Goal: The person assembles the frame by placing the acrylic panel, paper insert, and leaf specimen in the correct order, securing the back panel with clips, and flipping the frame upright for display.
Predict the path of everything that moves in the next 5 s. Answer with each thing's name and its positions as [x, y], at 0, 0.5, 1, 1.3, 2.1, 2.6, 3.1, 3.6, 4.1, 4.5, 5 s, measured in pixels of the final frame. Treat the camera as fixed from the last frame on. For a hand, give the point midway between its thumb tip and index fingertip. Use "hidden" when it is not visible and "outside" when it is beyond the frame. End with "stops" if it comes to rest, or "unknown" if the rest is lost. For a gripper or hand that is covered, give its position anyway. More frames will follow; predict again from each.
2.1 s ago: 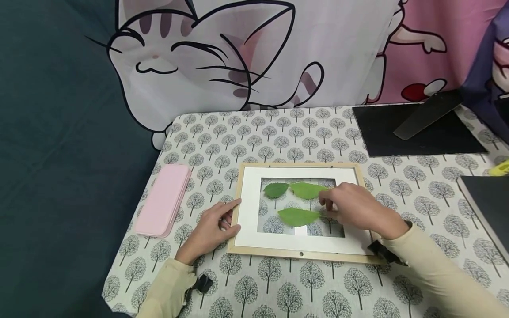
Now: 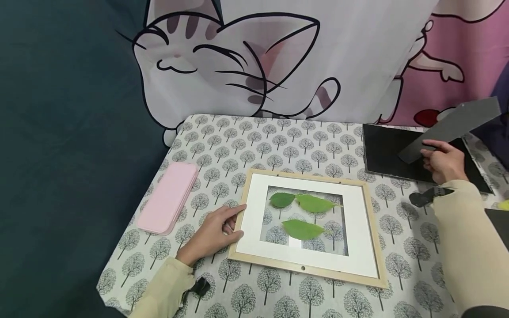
black back panel with stand: [422, 156] [417, 156] [413, 150] [396, 151] [342, 171] [320, 187] [325, 192] [326, 211] [321, 214] [312, 215] [311, 216]
left hand: [243, 221] [243, 221] [247, 205] [269, 198] [283, 171] [258, 184] [253, 192] [259, 214] [250, 219] [243, 211] [246, 213]
right hand: [424, 147] [427, 141] [428, 131] [407, 130] [343, 153] [380, 156] [377, 174] [381, 192] [377, 198] [367, 197] [358, 200]

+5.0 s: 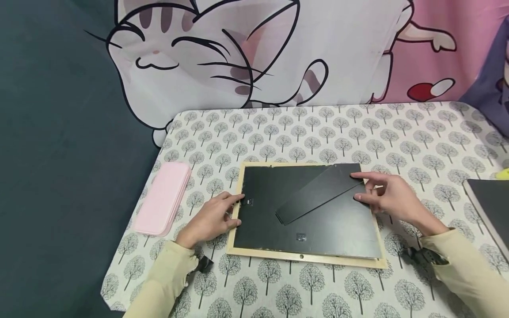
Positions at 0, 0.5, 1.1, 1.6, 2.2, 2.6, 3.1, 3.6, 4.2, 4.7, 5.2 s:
left hand: [241, 209] [242, 209] [241, 209] [248, 214] [248, 217] [249, 217] [252, 219] [257, 220] stops
right hand: [353, 186] [350, 190] [350, 192] [351, 191] [362, 201] [361, 204] [357, 206] [352, 214] [345, 219] [347, 217] [345, 225]

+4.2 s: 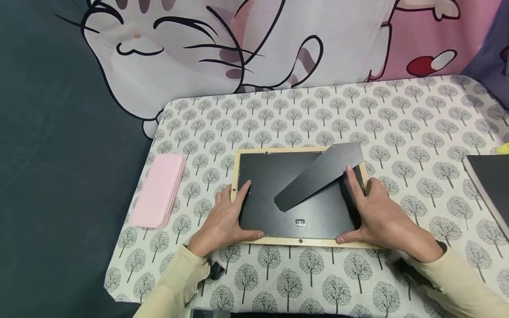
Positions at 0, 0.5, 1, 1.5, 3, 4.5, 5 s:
left hand: [256, 208] [256, 208] [258, 208] [251, 196] [261, 161] [309, 162] [309, 163]
right hand: [343, 205] [345, 203] [344, 211] [345, 224] [360, 162] [332, 151] [343, 159]

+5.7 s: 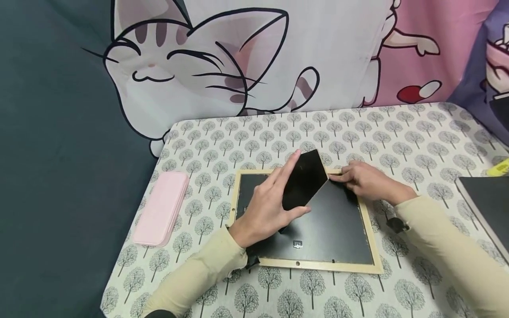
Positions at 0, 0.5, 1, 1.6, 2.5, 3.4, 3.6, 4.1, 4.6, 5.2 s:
black back panel with stand: [302, 217] [302, 219] [303, 216] [301, 217] [299, 217] [293, 176] [287, 166] [278, 150] [279, 142] [270, 123]
wooden picture frame: [301, 217] [301, 217] [301, 217] [301, 217] [299, 217] [292, 177] [285, 167] [276, 152] [276, 145] [265, 125]
left hand: [306, 182] [309, 183] [306, 211] [285, 222] [240, 208] [226, 166] [225, 155] [226, 126] [234, 119] [244, 111]
right hand: [339, 181] [338, 181] [360, 158] [354, 164] [360, 191] [342, 166] [335, 166] [322, 181] [319, 179] [292, 175]

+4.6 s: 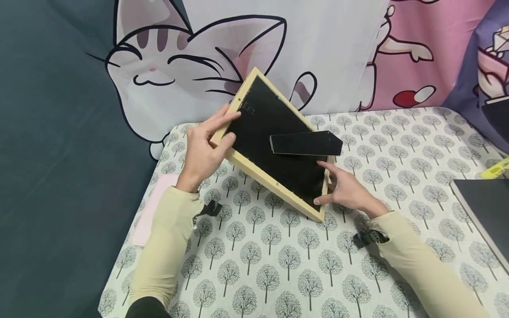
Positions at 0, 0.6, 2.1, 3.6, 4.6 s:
black back panel with stand: [277, 144] [268, 126] [316, 128] hidden hidden
wooden picture frame: [274, 146] [263, 126] [307, 107] [313, 115] [308, 119]
left hand: [233, 122] [242, 113] [297, 157] [292, 167] [325, 195]
right hand: [316, 181] [290, 177] [320, 134] [353, 126] [361, 114]

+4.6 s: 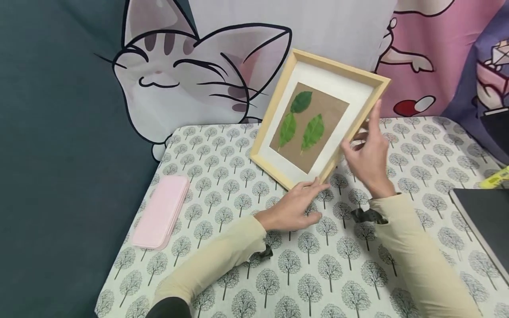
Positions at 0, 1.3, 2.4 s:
wooden picture frame: [312, 124] [297, 126] hidden
left hand: [326, 199] [251, 160] unknown
right hand: [363, 120] [343, 124] unknown

